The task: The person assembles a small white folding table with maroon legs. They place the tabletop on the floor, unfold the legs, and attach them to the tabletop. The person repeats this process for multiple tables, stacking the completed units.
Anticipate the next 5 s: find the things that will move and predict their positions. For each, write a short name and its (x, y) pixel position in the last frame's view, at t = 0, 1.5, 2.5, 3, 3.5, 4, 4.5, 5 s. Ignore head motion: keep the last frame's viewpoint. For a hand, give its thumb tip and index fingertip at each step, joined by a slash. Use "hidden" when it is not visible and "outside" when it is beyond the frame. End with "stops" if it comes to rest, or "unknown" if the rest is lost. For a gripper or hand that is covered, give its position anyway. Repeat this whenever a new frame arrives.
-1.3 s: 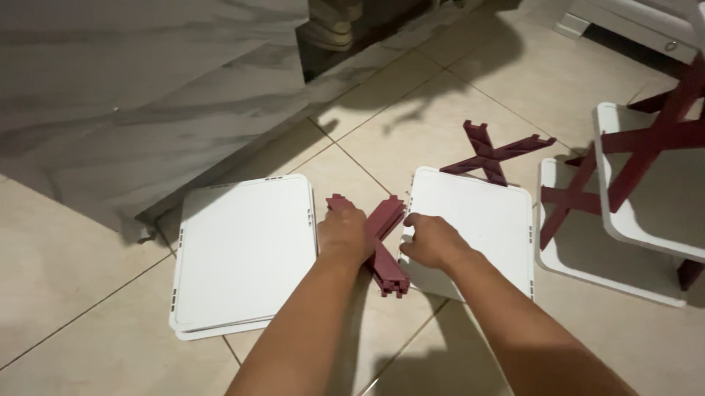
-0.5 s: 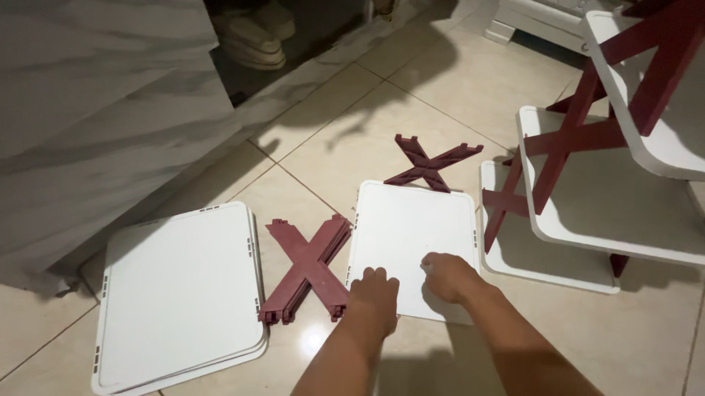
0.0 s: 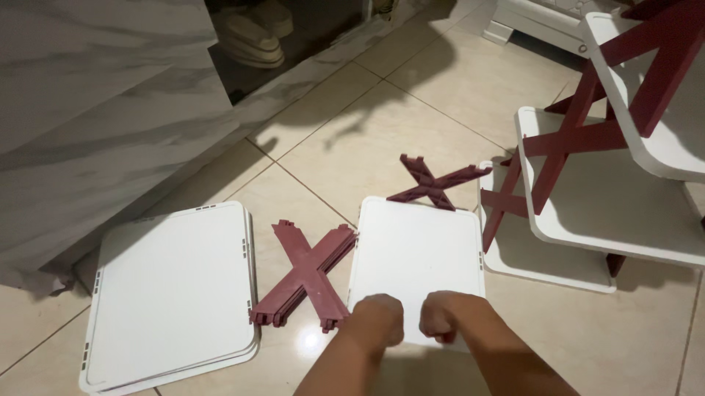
white square tabletop panel: (419, 271) (429, 289) stops
maroon X-shaped leg piece: (432, 185) (439, 198) (431, 188) (429, 174) (419, 147) (404, 158) (362, 200) (328, 248)
left hand: (389, 324)/(389, 323) (397, 219)/(398, 209) (393, 214)/(394, 212) (395, 204)/(394, 204) (392, 183)/(390, 185) (419, 216)/(405, 192) (332, 233)/(326, 209) (309, 292)/(313, 262)
right hand: (432, 327)/(434, 333) (443, 232)/(460, 208) (452, 211)/(453, 213) (450, 211)/(448, 199) (415, 182)/(434, 155) (400, 163)/(403, 156) (381, 201)/(381, 193) (350, 265)/(349, 245)

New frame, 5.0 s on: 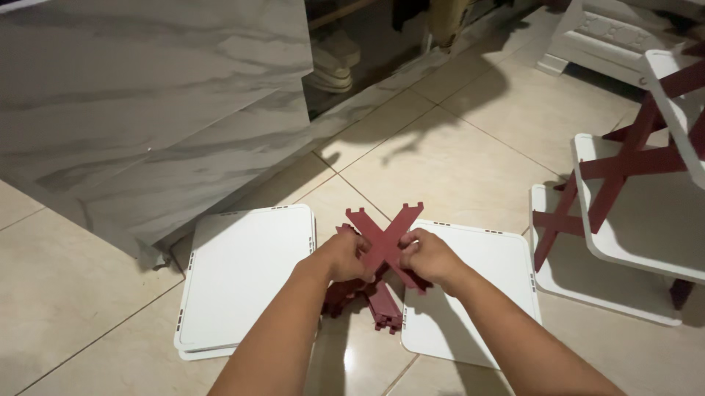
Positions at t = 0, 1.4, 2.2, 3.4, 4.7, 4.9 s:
white square tabletop panel: (469, 294) (469, 294) (475, 292) (501, 163) (278, 257) (267, 265)
maroon X-shaped leg piece: (384, 245) (370, 266) stops
left hand: (367, 280)/(370, 256) (413, 271)/(412, 259) (434, 289)/(414, 282) (423, 210)/(407, 205) (220, 266)/(216, 264) (210, 271)/(206, 268)
right hand: (403, 261)/(402, 245) (470, 276)/(477, 254) (519, 302)/(540, 299) (542, 156)/(552, 136) (331, 256)/(329, 238) (321, 266)/(317, 253)

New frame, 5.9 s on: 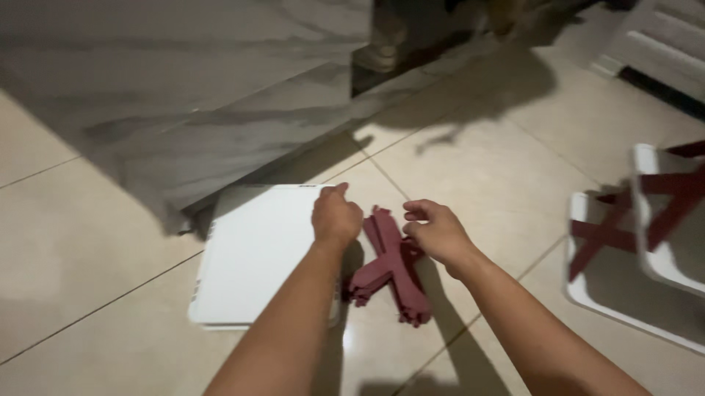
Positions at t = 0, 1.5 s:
left hand: (350, 205)/(345, 186) outside
right hand: (411, 226)/(407, 210) outside

